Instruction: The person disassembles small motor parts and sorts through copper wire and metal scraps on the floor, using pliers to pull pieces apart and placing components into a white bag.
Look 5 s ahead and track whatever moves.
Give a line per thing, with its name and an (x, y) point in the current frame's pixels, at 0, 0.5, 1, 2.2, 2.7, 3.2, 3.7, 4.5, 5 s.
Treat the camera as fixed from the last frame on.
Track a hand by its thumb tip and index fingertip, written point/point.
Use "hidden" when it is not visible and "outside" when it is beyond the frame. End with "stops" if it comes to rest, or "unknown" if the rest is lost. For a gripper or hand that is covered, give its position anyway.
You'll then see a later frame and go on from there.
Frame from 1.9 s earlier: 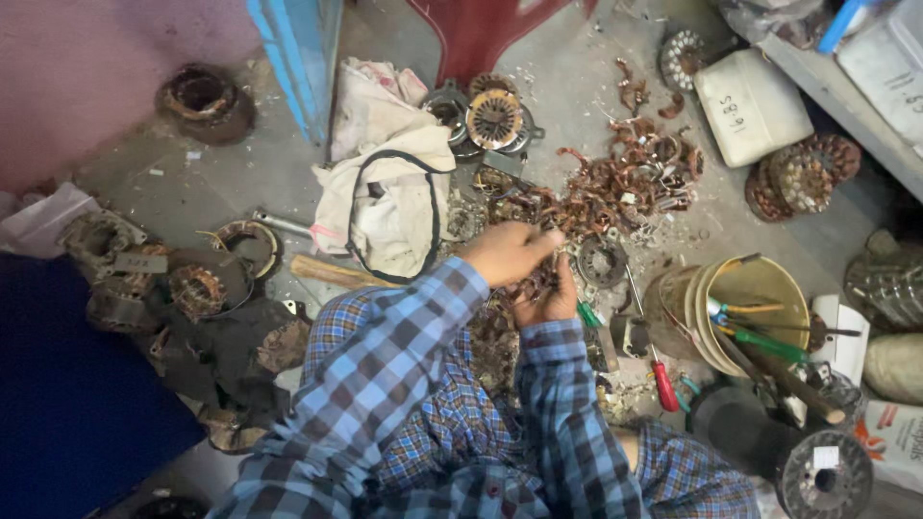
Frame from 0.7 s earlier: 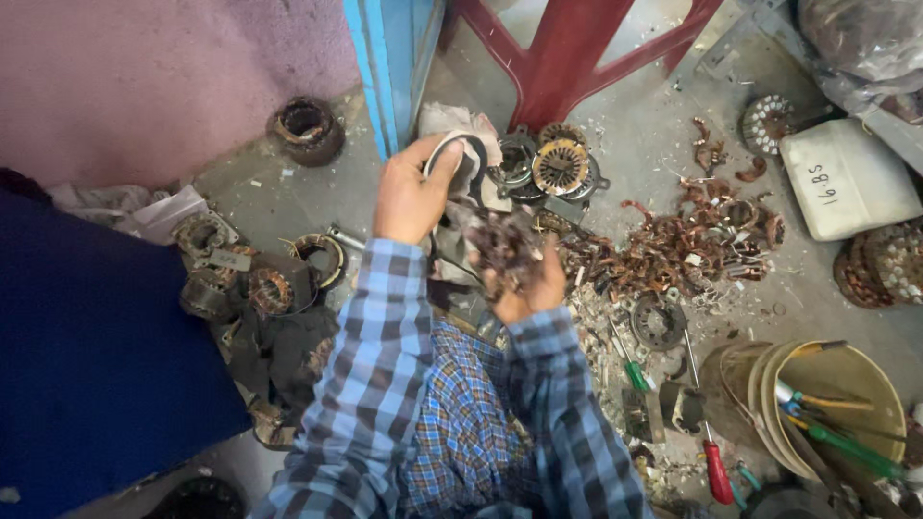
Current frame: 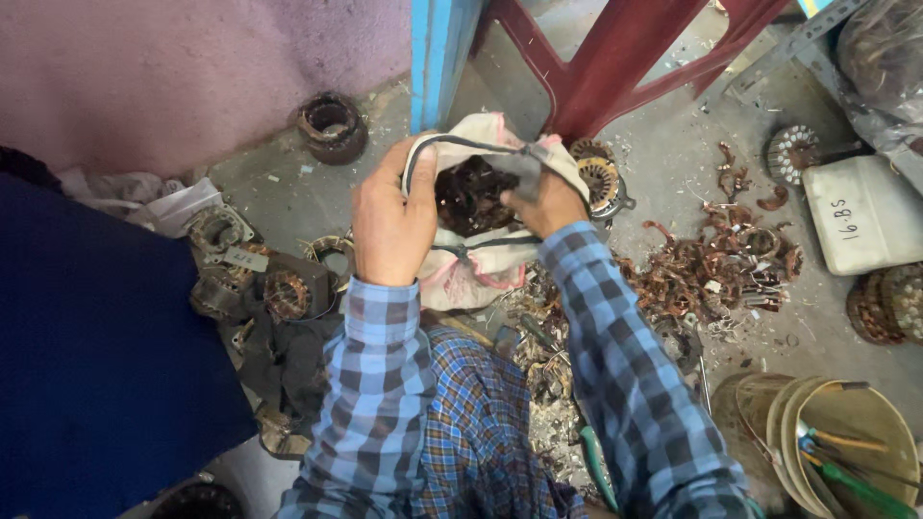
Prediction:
white cloth bag with black trim: (483, 216) (494, 246) stops
bunch of copper wire scraps: (621, 288) (621, 288) (590, 283) (605, 303) (608, 305) (577, 277) (576, 276) (586, 261) (596, 268)
left hand: (425, 151)/(425, 137) (399, 184)/(373, 138) (572, 278)/(578, 270) (616, 266)/(617, 286) (640, 289)/(625, 284) (580, 222)/(582, 237) (592, 236)/(587, 229) (589, 218)/(597, 236) (611, 232)/(607, 225)
right hand: (500, 196)/(529, 143) (478, 364)/(475, 332) (613, 310)/(625, 293) (619, 359)/(633, 348) (666, 345)/(676, 342) (582, 311)/(593, 301) (595, 360)/(616, 336) (616, 283)/(618, 275) (626, 333)/(627, 326)

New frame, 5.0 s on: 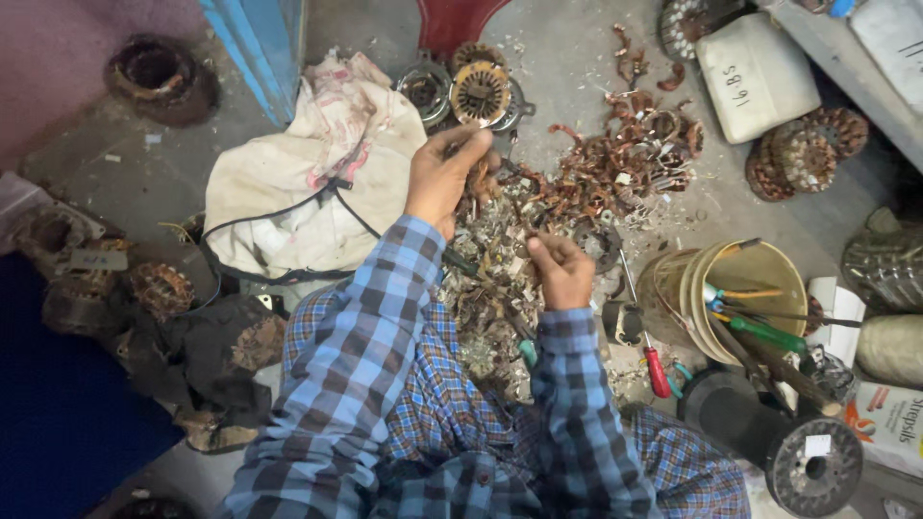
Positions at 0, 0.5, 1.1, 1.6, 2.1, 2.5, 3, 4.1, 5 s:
bunch of copper wire scraps: (483, 179) (467, 173) (478, 185) (507, 213) (484, 191) (491, 203) (488, 201) (485, 185) (503, 208)
left hand: (489, 134)/(487, 127) (462, 125)/(464, 126) (483, 144)/(483, 144) (524, 173)/(519, 183) (491, 148)/(489, 149) (509, 166)/(503, 164) (507, 161)/(495, 167) (481, 139)/(481, 148) (495, 155)/(510, 177)
right hand: (533, 239)/(535, 232) (513, 178)/(517, 167) (582, 226)/(586, 212) (591, 242)/(592, 225) (521, 249)/(524, 235) (565, 263)/(564, 255) (524, 248)/(532, 230) (542, 177)/(552, 166) (579, 268)/(587, 261)

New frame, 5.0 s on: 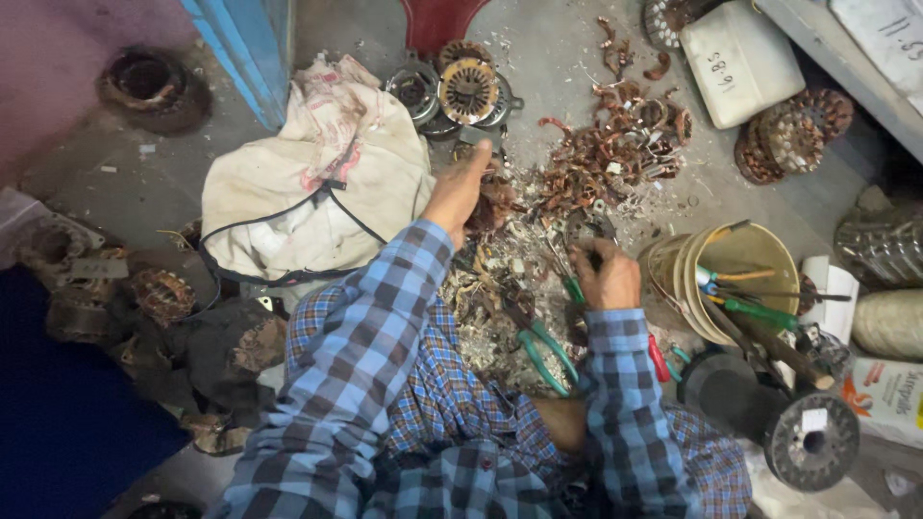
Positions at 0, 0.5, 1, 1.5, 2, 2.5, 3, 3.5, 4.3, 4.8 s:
bunch of copper wire scraps: (492, 199) (490, 209) (501, 238) (535, 242) (551, 239) (547, 239) (530, 253) (542, 247) (536, 253) (526, 245)
left hand: (479, 145)/(497, 167) (520, 186)/(511, 179) (545, 229)/(532, 215) (558, 251)/(549, 228) (564, 255)/(563, 221) (570, 258)/(563, 245) (553, 253)/(541, 250) (561, 256)/(560, 246) (558, 252)/(553, 243) (547, 248)/(543, 241)
right hand: (572, 254)/(580, 247) (549, 268)/(553, 258) (574, 270)/(573, 261) (577, 277)/(579, 250) (557, 260)/(552, 269) (576, 270)/(566, 290) (558, 286)/(562, 281) (560, 277)/(554, 294) (569, 287)/(565, 288) (554, 274)/(556, 275)

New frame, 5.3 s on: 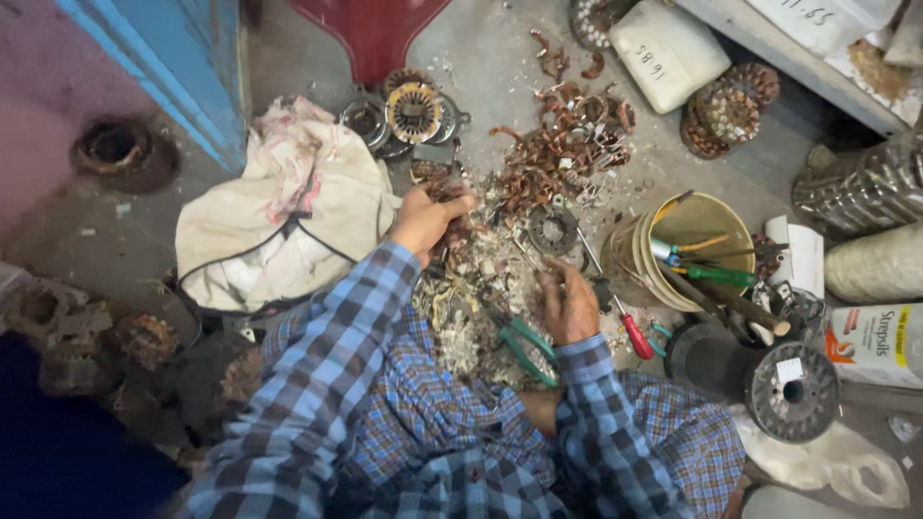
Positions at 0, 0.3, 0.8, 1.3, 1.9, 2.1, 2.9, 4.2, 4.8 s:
white cloth bag with black trim: (286, 212) (286, 212) (286, 212) (286, 212) (286, 212) (286, 212) (286, 212) (314, 200) (297, 189)
bunch of copper wire scraps: (454, 216) (466, 220) (492, 248) (461, 211) (456, 219) (453, 222) (499, 258) (522, 267) (327, 178)
left hand: (474, 200)/(473, 195) (487, 210)/(490, 201) (508, 222)/(511, 225) (467, 175)/(468, 186) (429, 167)/(450, 194) (425, 169)/(457, 196) (490, 205)/(501, 210) (274, 167)/(266, 162) (215, 109)/(211, 110)
right hand: (543, 271)/(548, 264) (550, 285)/(564, 243) (542, 208)/(525, 180) (532, 269)/(532, 253) (497, 294)/(499, 289) (491, 293)/(497, 287) (536, 238)/(493, 230) (551, 254)/(522, 242) (364, 187)/(350, 142)

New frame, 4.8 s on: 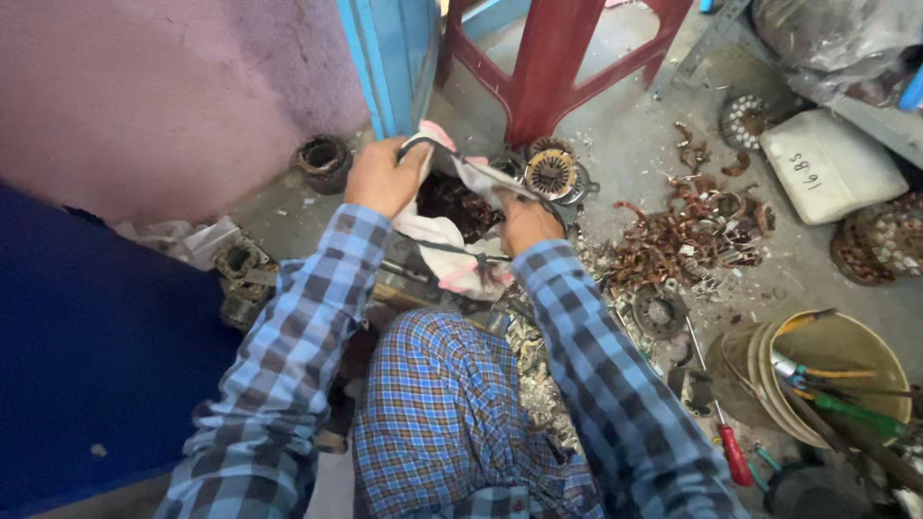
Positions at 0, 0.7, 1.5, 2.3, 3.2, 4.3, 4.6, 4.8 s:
white cloth bag with black trim: (454, 216) (500, 233) (499, 233) (479, 222) stops
small copper winding piece: hidden hidden hidden (657, 277) (648, 271) (674, 320) (678, 319) (682, 310)
left hand: (427, 145)/(421, 144) (499, 171)/(484, 163) (504, 163)/(499, 157) (611, 227)/(614, 217) (640, 275)/(652, 251) (664, 317)/(669, 318) (665, 316)/(670, 311) (665, 307)/(671, 308)
right hand: (504, 228)/(503, 190) (634, 363)/(633, 350) (558, 266)/(563, 259) (648, 280)/(671, 272) (658, 292)/(653, 282) (687, 345)/(687, 342) (609, 448)/(623, 419) (620, 434)/(627, 414)

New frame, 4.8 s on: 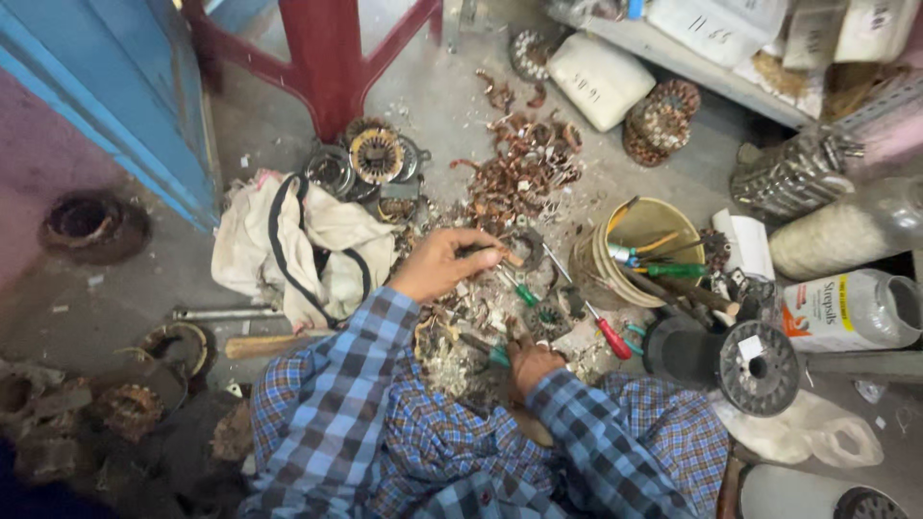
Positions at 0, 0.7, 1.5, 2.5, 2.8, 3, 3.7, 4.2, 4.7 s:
teal-handled pliers: (496, 353) (553, 291) (493, 351) stops
small copper winding piece: (511, 257) (506, 266) (509, 257) (520, 279) (484, 264) (495, 230) (507, 255) (508, 272) (504, 283)
left hand: (496, 261)/(503, 257) (498, 262)/(495, 257) (494, 259)/(502, 251) (504, 278)/(510, 273) (487, 253)/(495, 250) (480, 228)/(485, 222) (499, 264)/(492, 247) (493, 265)/(497, 260) (497, 282)/(499, 275)
right hand: (516, 374)/(516, 354) (571, 335)/(553, 279) (501, 383)/(503, 355) (525, 283)/(525, 289) (525, 287)/(535, 287) (527, 293)/(543, 263) (523, 256)/(523, 261) (514, 279)/(516, 274) (527, 299)/(535, 252)

